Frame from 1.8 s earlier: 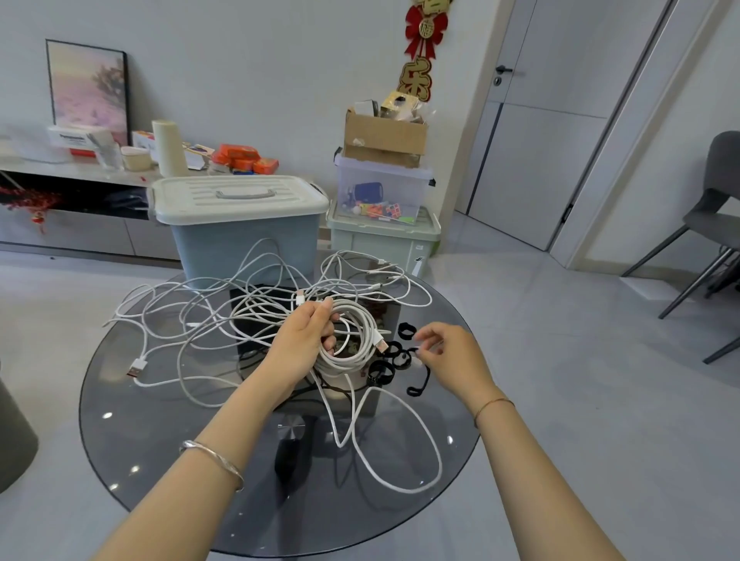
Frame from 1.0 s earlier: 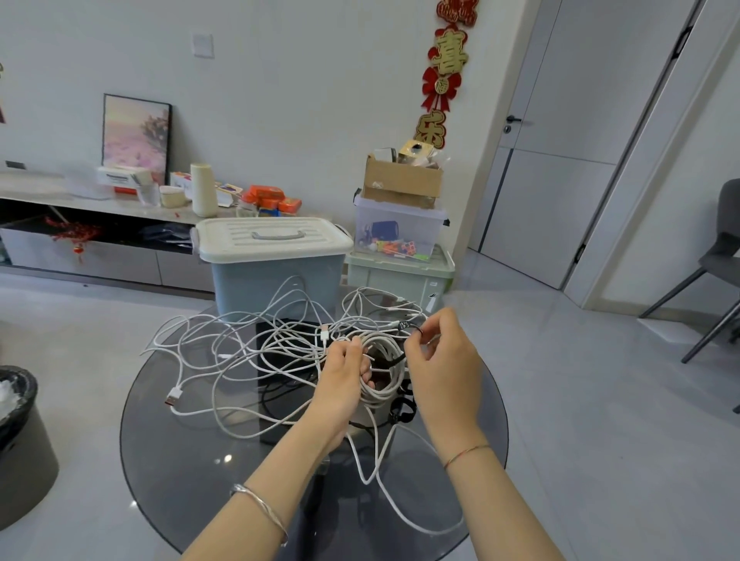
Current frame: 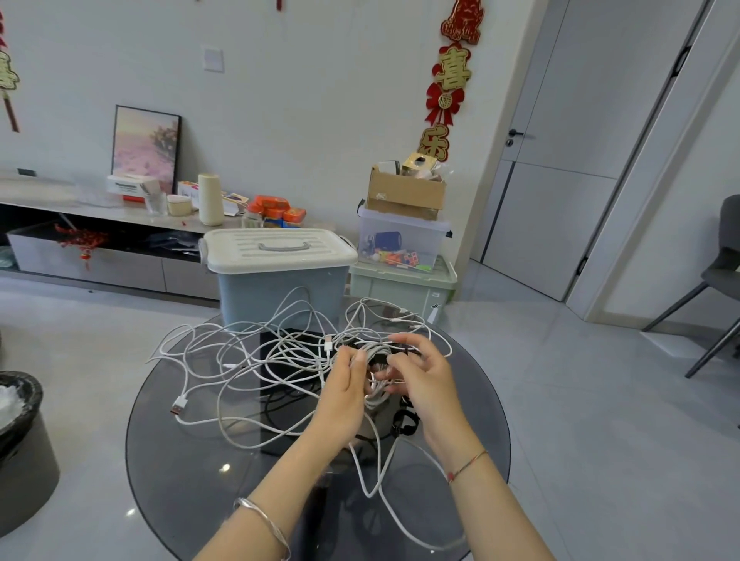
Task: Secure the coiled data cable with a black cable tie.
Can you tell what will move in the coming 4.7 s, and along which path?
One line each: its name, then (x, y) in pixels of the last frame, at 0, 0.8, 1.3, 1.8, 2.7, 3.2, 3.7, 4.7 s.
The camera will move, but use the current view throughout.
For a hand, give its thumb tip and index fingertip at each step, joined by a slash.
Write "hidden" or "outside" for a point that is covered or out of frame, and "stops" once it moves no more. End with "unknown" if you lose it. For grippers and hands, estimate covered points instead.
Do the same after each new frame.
coiled white data cable: (376, 375) (382, 425) (382, 410) (389, 385) (360, 371) (353, 358) (365, 361) (358, 358)
black cable tie: (391, 354) (394, 391) (389, 376) (401, 354) (373, 375) (362, 356) (390, 361) (383, 366)
left hand: (362, 349)/(369, 367) (386, 383)/(389, 402) (377, 365)/(378, 385) (390, 354)/(384, 382) (373, 359)/(377, 372) (360, 346)/(366, 353) (383, 361)/(383, 377) (380, 362)/(379, 380)
right hand: (389, 359)/(387, 344) (379, 372)/(391, 373) (387, 352)/(398, 357) (405, 336)/(417, 344) (373, 367)/(383, 366) (369, 364)/(375, 361) (393, 339)/(396, 341) (384, 347)/(391, 351)

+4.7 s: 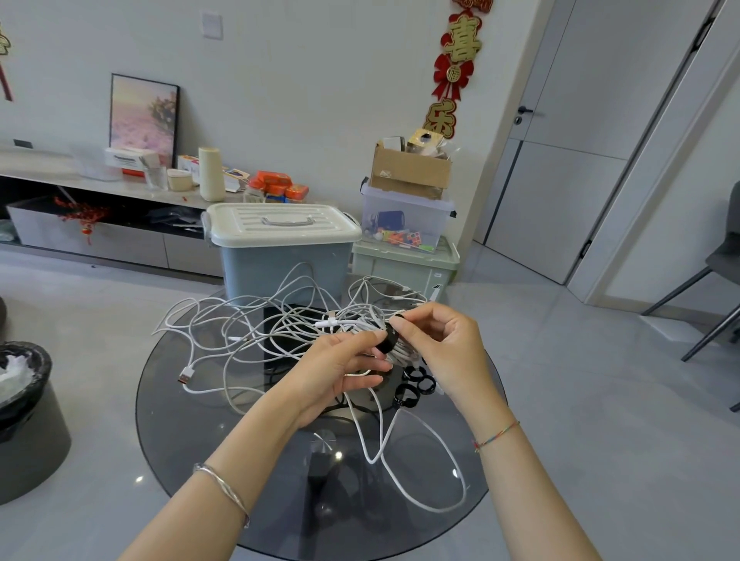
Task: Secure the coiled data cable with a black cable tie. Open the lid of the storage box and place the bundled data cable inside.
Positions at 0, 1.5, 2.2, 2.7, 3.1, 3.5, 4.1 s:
coiled white data cable: (363, 330) (354, 354) (348, 318) (315, 249) (351, 196) (354, 208) (289, 218)
black cable tie: (388, 338) (362, 330) (341, 283) (336, 209) (371, 180) (367, 194) (287, 222)
left hand: (385, 334)/(383, 352) (355, 319)/(343, 300) (347, 289)/(369, 305) (300, 194)/(335, 259) (249, 209)/(214, 208) (221, 222)/(220, 222) (224, 219)/(232, 222)
right hand: (390, 320)/(396, 324) (366, 328)/(357, 333) (322, 317)/(332, 269) (316, 202)/(312, 218) (356, 176)/(357, 193) (362, 188)/(359, 202) (281, 229)/(284, 215)

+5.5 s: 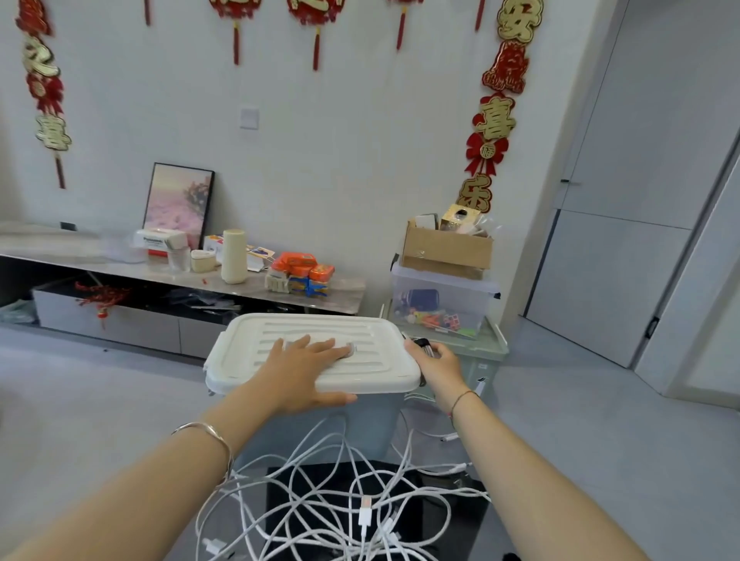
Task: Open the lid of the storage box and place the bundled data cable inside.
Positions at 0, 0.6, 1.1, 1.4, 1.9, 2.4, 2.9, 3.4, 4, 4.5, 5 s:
coiled white data cable: (424, 350) (424, 393) (463, 306) (406, 279) (281, 350) hidden hidden hidden hidden hidden hidden
black cable tie: (421, 344) (432, 367) (471, 300) (436, 269) (300, 328) hidden hidden hidden hidden hidden hidden
white storage box lid: (314, 352) (316, 350) (316, 289) (267, 205) (83, 322) (90, 354) (83, 364) (205, 346) (298, 404) (311, 418) (301, 438)
blue storage box: (324, 421) (324, 421) (324, 421) (324, 421) (324, 421) (324, 421) (315, 383) (402, 299) (412, 318) (340, 331) (308, 375)
left hand: (352, 395)/(353, 341) (352, 392)/(354, 342) (322, 271)/(338, 263) (234, 202)/(222, 193) (58, 346)/(32, 353) (69, 380)/(49, 392) (85, 391)/(69, 397) (207, 372)/(193, 379) (304, 417)/(294, 420) (259, 405)/(258, 403) (208, 426)/(210, 436)
right hand: (406, 341)/(416, 345) (421, 361)/(418, 377) (463, 305)/(468, 299) (430, 275)/(419, 275) (297, 336)/(293, 339) (321, 337)/(332, 320) (321, 381)/(306, 374) (412, 296)/(398, 293) (422, 319)/(410, 311) (353, 333)/(339, 323) (313, 374)/(295, 367)

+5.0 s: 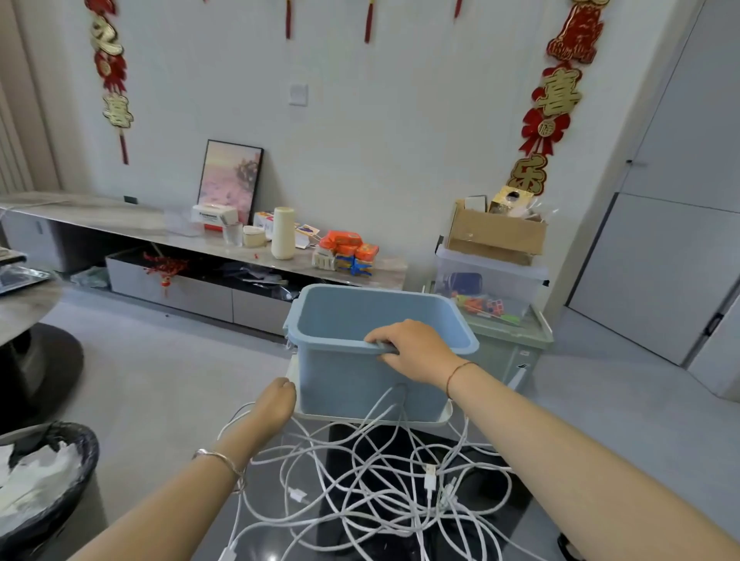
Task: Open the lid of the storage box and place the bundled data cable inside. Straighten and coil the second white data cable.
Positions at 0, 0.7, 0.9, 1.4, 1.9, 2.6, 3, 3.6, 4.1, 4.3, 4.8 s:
blue storage box: (376, 350) (385, 366) stops
long white data cable: (445, 503) (445, 503) outside outside (561, 379) (546, 365) (459, 560) (452, 546) (445, 445) (433, 444) (457, 431)
left hand: (282, 389)/(287, 398) (358, 412)/(335, 375) (453, 558)/(441, 539) outside (566, 320)/(558, 331) (542, 193)/(539, 204) (423, 504)/(424, 491) (434, 479)/(433, 474) (387, 292)/(417, 304) (425, 316)/(453, 343) (445, 340)/(417, 405)
right hand: (382, 350)/(363, 342) (427, 386)/(427, 364) (466, 492)/(479, 503) outside/(519, 552) (674, 290)/(658, 309) (615, 319)/(593, 308) (514, 548)/(501, 522) (484, 496)/(480, 502) (508, 547)/(501, 536) (485, 505)/(466, 477) (525, 459)/(558, 515)

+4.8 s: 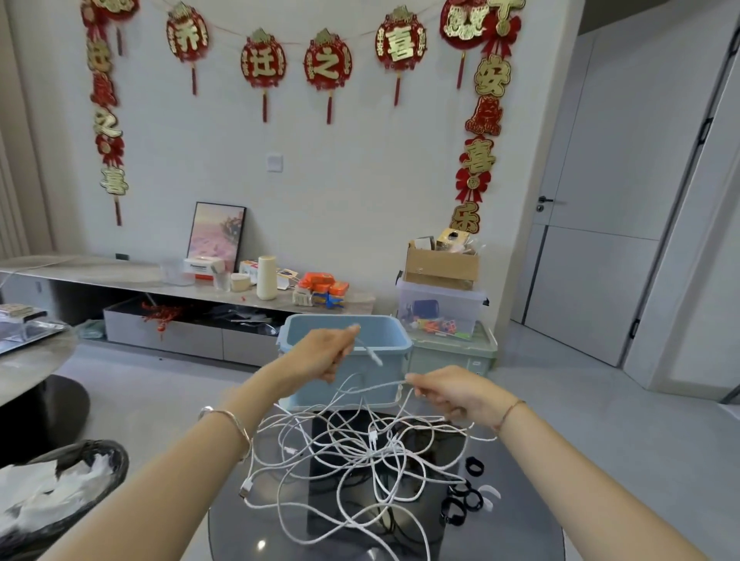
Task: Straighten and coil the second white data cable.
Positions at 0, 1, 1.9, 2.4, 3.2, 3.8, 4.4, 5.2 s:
long white data cable: (387, 387) (376, 417) (373, 387) (360, 372) (367, 378) (365, 392) (365, 409) (346, 368)
left hand: (359, 320)/(346, 350) (362, 339)/(358, 346) (347, 332)/(374, 358) (356, 341)/(363, 366) (364, 337)/(336, 361) (355, 360)/(368, 376) (364, 363)/(356, 388) (329, 317)/(350, 336)
right hand: (402, 375)/(415, 396) (383, 396)/(392, 437) (376, 384)/(364, 375) (380, 372)/(362, 364) (378, 390)/(360, 383) (377, 369)/(389, 390) (383, 425)/(411, 445) (357, 374)/(351, 370)

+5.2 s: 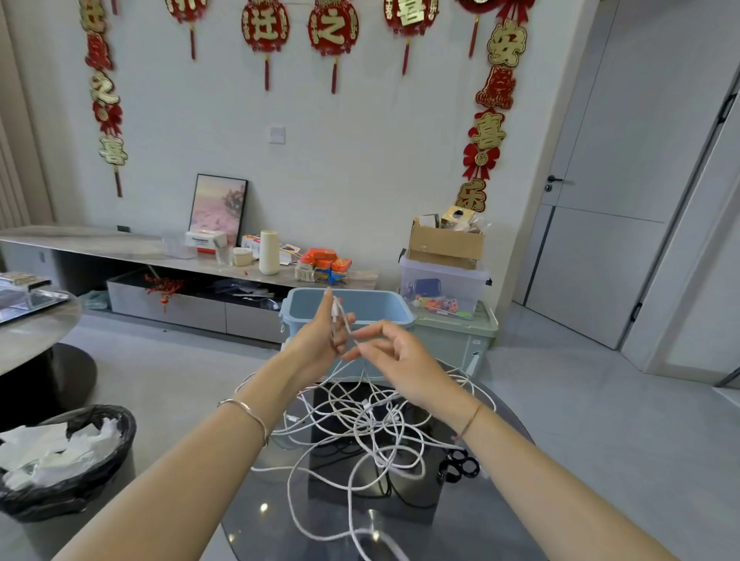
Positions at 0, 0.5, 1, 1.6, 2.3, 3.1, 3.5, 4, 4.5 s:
long white data cable: (349, 339) (345, 337) (376, 390) (347, 323) (373, 328) (371, 321) (371, 319) (343, 302) (348, 300)
left hand: (332, 288)/(354, 307) (327, 287)/(341, 284) (384, 360)/(395, 400) (349, 287)/(356, 308) (362, 286)/(395, 292) (369, 301)/(378, 321) (369, 316)/(370, 327) (347, 254)/(340, 278) (323, 242)/(329, 272)
right hand: (360, 345)/(354, 341) (363, 363)/(375, 390) (384, 371)/(418, 369) (353, 347)/(347, 358) (370, 372)/(404, 411) (386, 311)/(372, 330) (446, 309)/(410, 293) (345, 343)/(342, 335) (360, 322)/(359, 326)

